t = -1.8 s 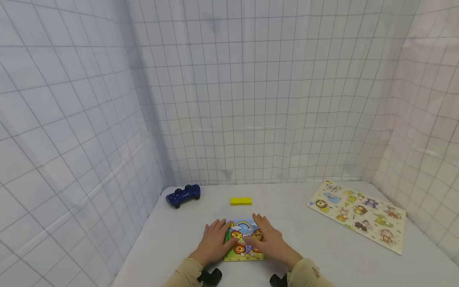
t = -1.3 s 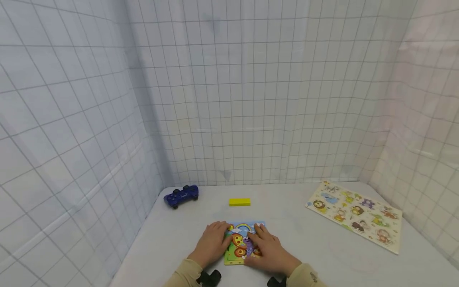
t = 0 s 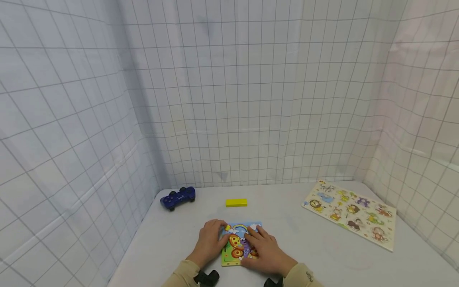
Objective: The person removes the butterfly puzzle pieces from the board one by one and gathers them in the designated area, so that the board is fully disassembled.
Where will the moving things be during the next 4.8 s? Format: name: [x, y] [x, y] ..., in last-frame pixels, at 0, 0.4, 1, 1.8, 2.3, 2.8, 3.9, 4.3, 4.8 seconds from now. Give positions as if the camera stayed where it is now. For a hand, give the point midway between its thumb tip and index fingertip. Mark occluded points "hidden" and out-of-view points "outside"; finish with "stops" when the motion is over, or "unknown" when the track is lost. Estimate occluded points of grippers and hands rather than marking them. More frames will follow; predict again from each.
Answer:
sun puzzle piece: [229, 229] [229, 229] [229, 228] [229, 228] [200, 224] [191, 229] [187, 229] stops
left hand: [222, 230] [222, 229] [222, 227] [222, 229] [191, 221] [180, 228] [179, 228] [178, 226] [217, 225]

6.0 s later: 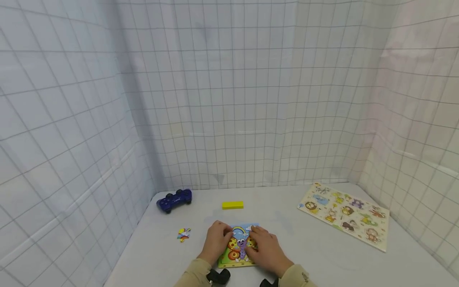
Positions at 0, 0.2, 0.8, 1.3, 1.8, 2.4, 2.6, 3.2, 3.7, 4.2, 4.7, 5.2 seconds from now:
rainbow puzzle piece: [238, 230] [238, 230] [238, 230] [238, 230] [238, 230] [239, 230] [239, 231] [238, 232] [231, 228] [201, 229] stops
left hand: [225, 232] [226, 232] [227, 232] [226, 232] [227, 231] [227, 229] [226, 229] [227, 233] [217, 226] [187, 227] [184, 231] [184, 231]

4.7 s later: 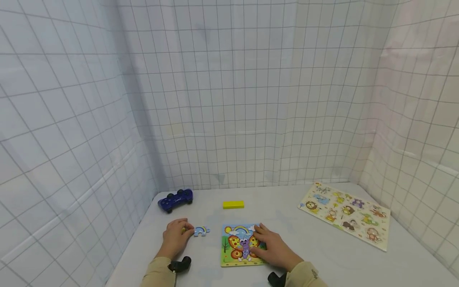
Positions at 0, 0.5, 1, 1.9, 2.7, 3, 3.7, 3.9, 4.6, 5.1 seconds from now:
cloud puzzle piece: [252, 228] [252, 228] [252, 228] [252, 228] [252, 228] [252, 228] [252, 228] [253, 228] [252, 228] [234, 220]
left hand: [185, 230] [185, 230] [186, 225] [242, 235] [239, 231] [242, 234] [243, 234] [243, 233] [241, 230] [223, 221]

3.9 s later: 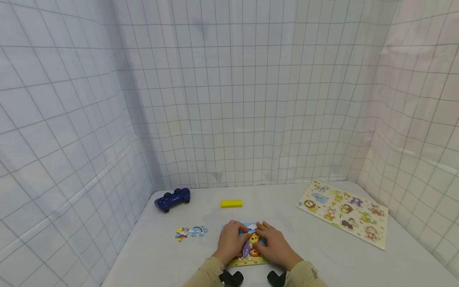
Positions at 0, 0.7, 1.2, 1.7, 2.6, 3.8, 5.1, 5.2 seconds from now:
cloud puzzle piece: [252, 228] [251, 228] [232, 219] [214, 227] stops
left hand: [242, 233] [239, 230] [221, 221] [202, 227] [202, 231] [202, 229] [220, 244] [221, 244]

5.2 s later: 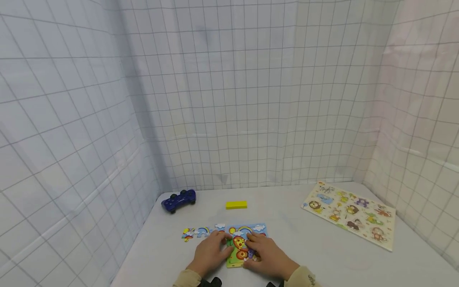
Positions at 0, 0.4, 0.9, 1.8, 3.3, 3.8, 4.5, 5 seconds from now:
tree and wing puzzle piece: [236, 242] [236, 242] [236, 243] [237, 242] [186, 248] stops
left hand: [226, 244] [226, 243] [228, 242] [228, 236] [177, 241] stops

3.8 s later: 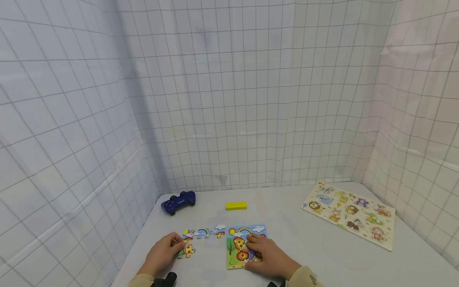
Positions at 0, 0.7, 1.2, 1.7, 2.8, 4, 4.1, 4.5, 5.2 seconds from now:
left hand: [176, 243] [177, 243] [178, 244] [178, 244] [233, 238] [236, 241] [236, 241] [236, 240] [236, 237]

